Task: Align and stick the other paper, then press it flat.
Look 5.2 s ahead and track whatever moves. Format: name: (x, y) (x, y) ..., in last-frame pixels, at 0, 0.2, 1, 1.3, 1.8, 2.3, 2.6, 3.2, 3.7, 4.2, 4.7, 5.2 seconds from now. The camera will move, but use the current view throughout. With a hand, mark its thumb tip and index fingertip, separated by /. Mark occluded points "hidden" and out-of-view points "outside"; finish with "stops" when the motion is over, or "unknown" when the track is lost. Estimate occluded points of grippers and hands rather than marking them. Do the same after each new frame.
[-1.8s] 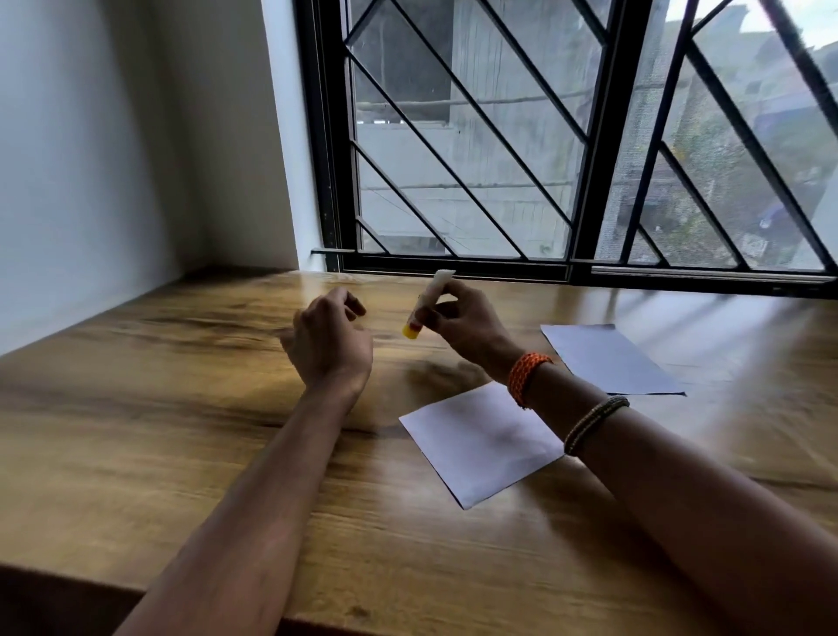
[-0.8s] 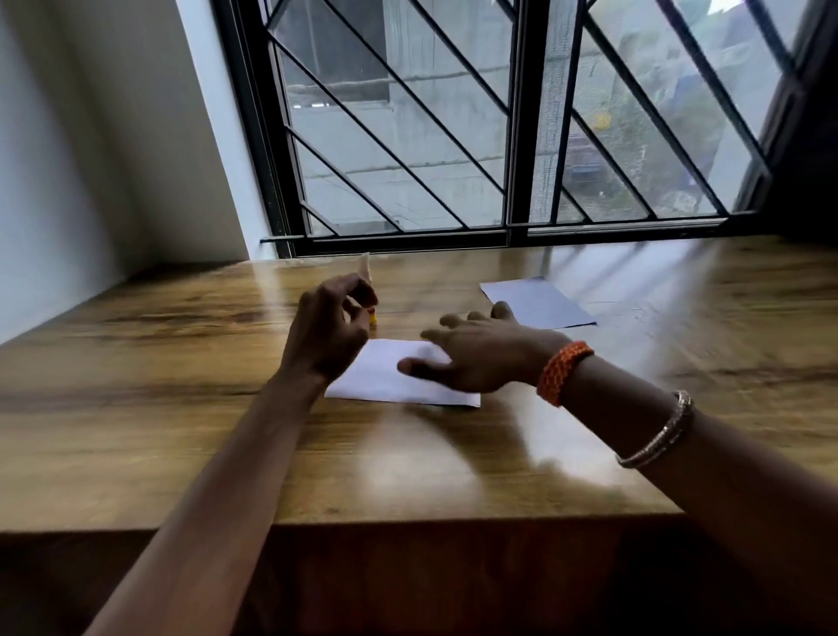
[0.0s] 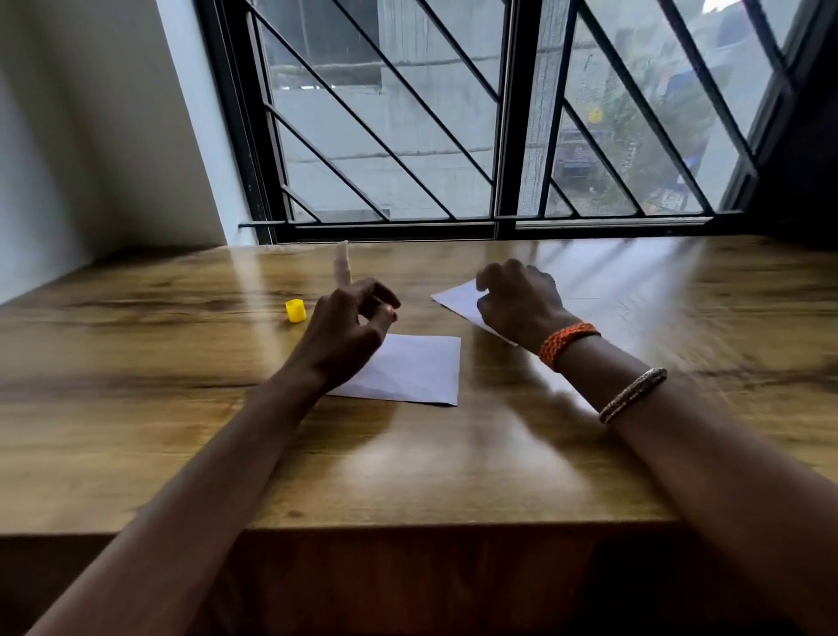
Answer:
white paper sheet: (471, 303) (462, 301) (369, 316) (389, 303) (425, 280) (432, 294) (432, 305) (419, 335) (414, 336) (408, 340) stops
left hand: (387, 307)/(401, 307) (383, 302)/(393, 304) (366, 289)/(377, 301) (349, 284)/(354, 282) (356, 265)/(358, 296) (412, 341)/(410, 351) (311, 328)/(322, 331) (327, 354)/(334, 339) (327, 355)/(338, 340) (326, 354)/(335, 337) (327, 355)/(336, 337) (335, 349)/(340, 315)
right hand: (485, 291)/(487, 283) (457, 314)/(482, 311) (376, 336)/(362, 291) (427, 277)/(452, 298) (465, 282)/(472, 290) (469, 291)/(471, 291) (474, 300)/(481, 301) (455, 315)/(460, 312) (448, 317)/(454, 314) (442, 318)/(446, 314) (442, 320)/(446, 314) (443, 326)/(451, 317)

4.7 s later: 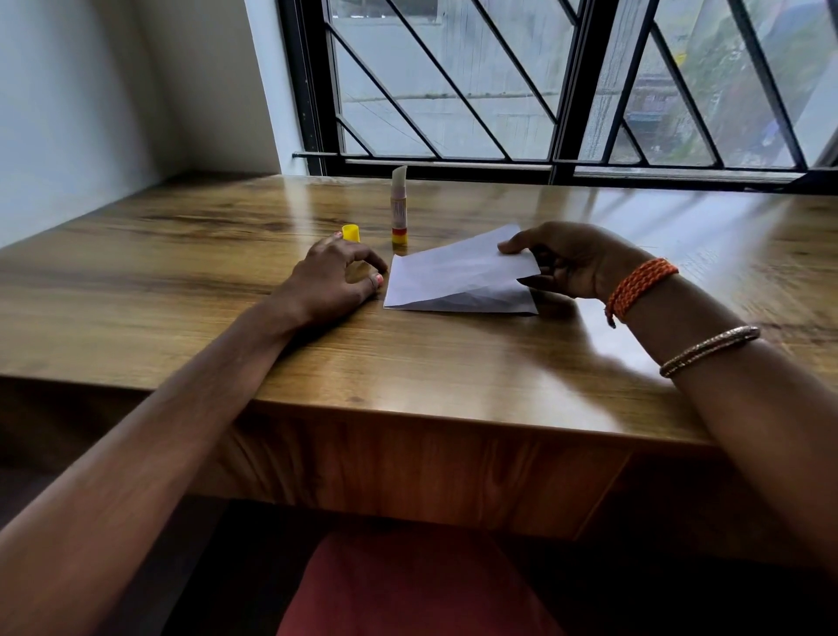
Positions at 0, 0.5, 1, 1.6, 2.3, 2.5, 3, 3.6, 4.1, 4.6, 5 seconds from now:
white paper sheet: (458, 269) (458, 271) (460, 274) (457, 282) (454, 284) (453, 289) (494, 279) (420, 284) (445, 290) (452, 291) (458, 285)
left hand: (380, 277)/(389, 262) (390, 270)/(395, 240) (400, 287)/(407, 253) (413, 289)/(406, 258) (414, 288)/(405, 256) (415, 290)/(406, 256) (402, 281)/(404, 253) stops
right hand: (495, 251)/(499, 246) (495, 258)/(503, 251) (498, 264)/(511, 256) (497, 284)/(514, 275) (494, 288)/(512, 265) (487, 298)/(511, 266) (397, 280)/(397, 277) (432, 286)/(446, 256) (476, 303)/(499, 266) (473, 355)/(497, 300) (375, 326)/(404, 289)

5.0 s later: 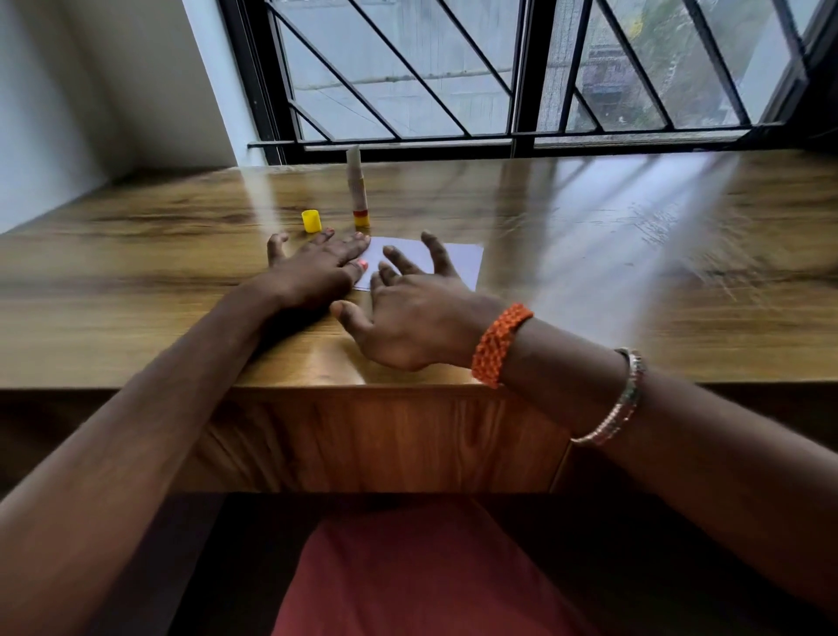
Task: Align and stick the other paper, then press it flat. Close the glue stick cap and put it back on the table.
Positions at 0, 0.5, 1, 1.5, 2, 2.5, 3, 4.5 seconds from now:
white paper sheet: (422, 261) (416, 265) (408, 250) (362, 245) (371, 248) (372, 252) (400, 263) (549, 260)
left hand: (362, 260)/(367, 235) (366, 259)/(370, 234) (363, 279)/(362, 228) (349, 279)/(319, 210) (351, 283)/(330, 220) (352, 281)/(345, 242) (352, 285)/(346, 242) (373, 206)/(334, 186)
right hand: (338, 305)/(367, 268) (417, 319)/(454, 277) (347, 296)/(374, 302) (351, 275)/(332, 263) (341, 260)/(338, 234) (346, 266)/(361, 228) (434, 262)/(440, 232) (406, 190)/(421, 195)

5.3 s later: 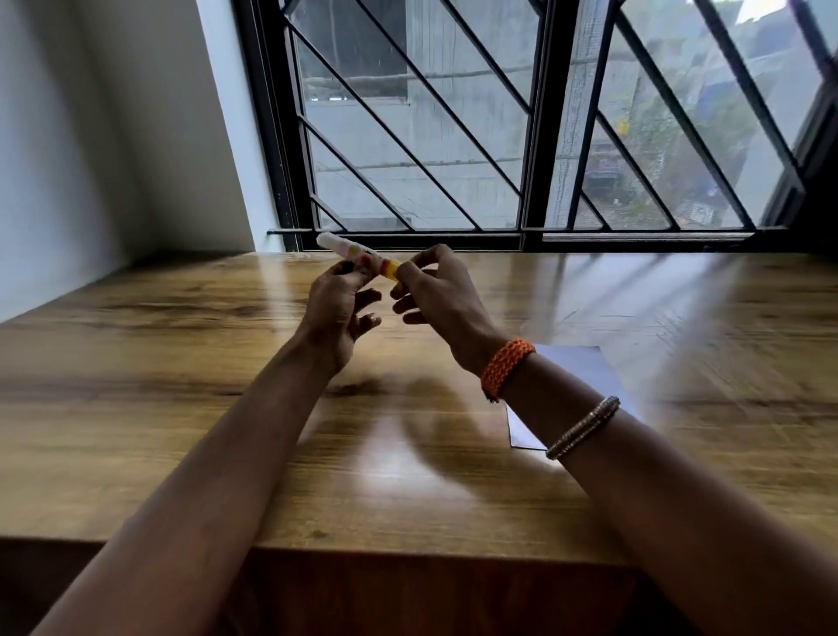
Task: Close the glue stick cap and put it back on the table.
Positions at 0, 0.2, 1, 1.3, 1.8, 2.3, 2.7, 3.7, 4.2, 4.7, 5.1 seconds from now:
glue stick with yellow base: (360, 256) (357, 252) (367, 258) (366, 254) (376, 261) (360, 248) (375, 259) (375, 273) (372, 258) (377, 259) (380, 262)
left hand: (371, 263)/(382, 259) (371, 257)/(390, 250) (372, 250)/(386, 266) (376, 264)/(384, 279) (379, 254)/(394, 274) (378, 263)/(388, 273) (379, 255)/(401, 276) (381, 266)/(393, 275) (382, 263)/(395, 259) (380, 257)/(397, 257) (383, 259)/(398, 269)
right hand: (399, 260)/(407, 266) (390, 260)/(405, 262) (376, 276)/(395, 259) (395, 278)/(365, 262) (376, 264)/(401, 247) (398, 280)/(370, 253) (374, 268)/(394, 264) (398, 293)/(391, 273) (390, 261)/(408, 268) (402, 284)/(396, 259) (386, 277)/(399, 261)

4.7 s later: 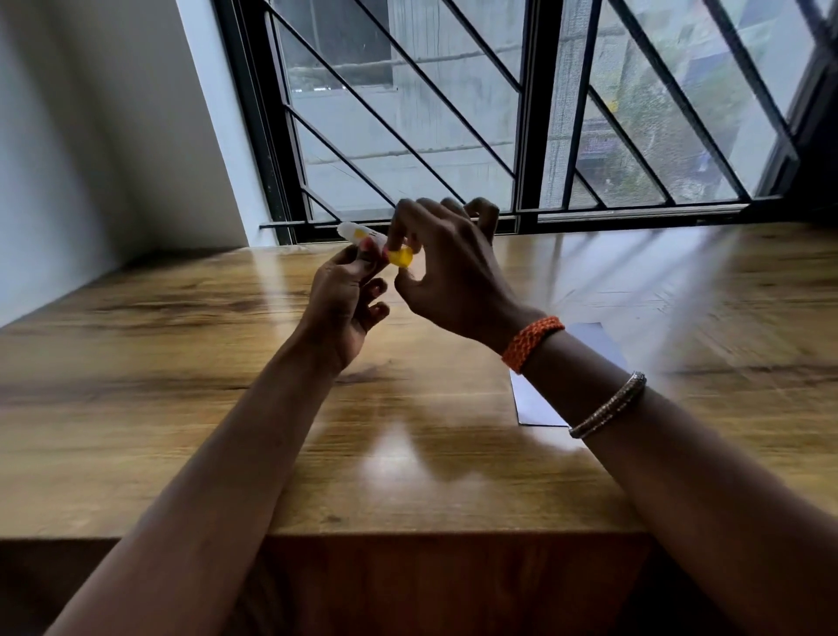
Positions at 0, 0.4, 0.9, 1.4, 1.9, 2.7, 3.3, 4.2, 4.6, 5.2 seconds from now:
glue stick with yellow base: (375, 244) (378, 247) (368, 246) (369, 252) (367, 250) (374, 252) (366, 237) (364, 268) (365, 256) (364, 255)
left hand: (377, 242)/(394, 241) (380, 244)/(397, 253) (374, 249)/(386, 245) (373, 241)/(385, 255) (375, 248)/(390, 256) (372, 239)/(387, 260) (374, 240)/(390, 243) (373, 262)/(374, 272) (369, 261)/(387, 255) (370, 253)/(379, 253)
right hand: (401, 268)/(395, 242) (385, 261)/(397, 245) (382, 266)/(395, 239) (395, 276)/(384, 250) (378, 244)/(402, 252) (373, 251)/(397, 254) (373, 235)/(398, 241) (387, 284)/(369, 258) (375, 263)/(400, 268) (385, 248)/(395, 262)

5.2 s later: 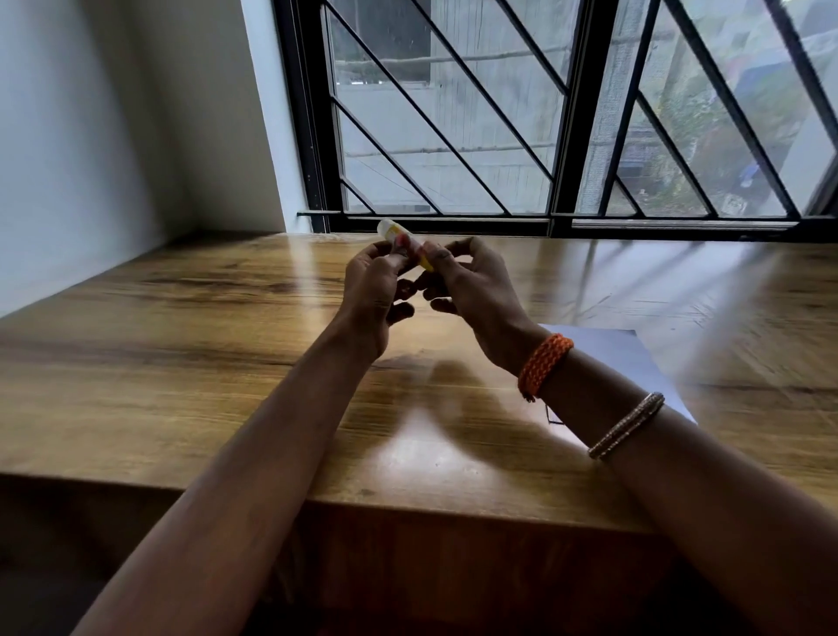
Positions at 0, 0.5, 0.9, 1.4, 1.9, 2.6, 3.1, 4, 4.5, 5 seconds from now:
glue stick with yellow base: (406, 245) (408, 257) (404, 248) (410, 247) (415, 257) (416, 257) (397, 259) (328, 272) (348, 279) (367, 286)
yellow glue stick cap: hidden hidden hidden hidden hidden hidden hidden (369, 288) (373, 268) (392, 276)
left hand: (411, 244)/(420, 245) (407, 237)/(418, 262) (409, 237)/(420, 255) (412, 244)/(430, 252) (414, 239)/(419, 269) (410, 243)/(425, 264) (395, 240)/(397, 257) (335, 276)/(319, 253) (357, 278)/(344, 254) (361, 292)/(370, 268)
right hand: (428, 240)/(436, 255) (416, 271)/(422, 247) (420, 246)/(437, 253) (418, 237)/(435, 251) (417, 256)/(421, 234) (421, 259)/(432, 247) (434, 282)/(455, 241) (358, 294)/(375, 285) (363, 276)/(375, 264) (386, 289)/(387, 267)

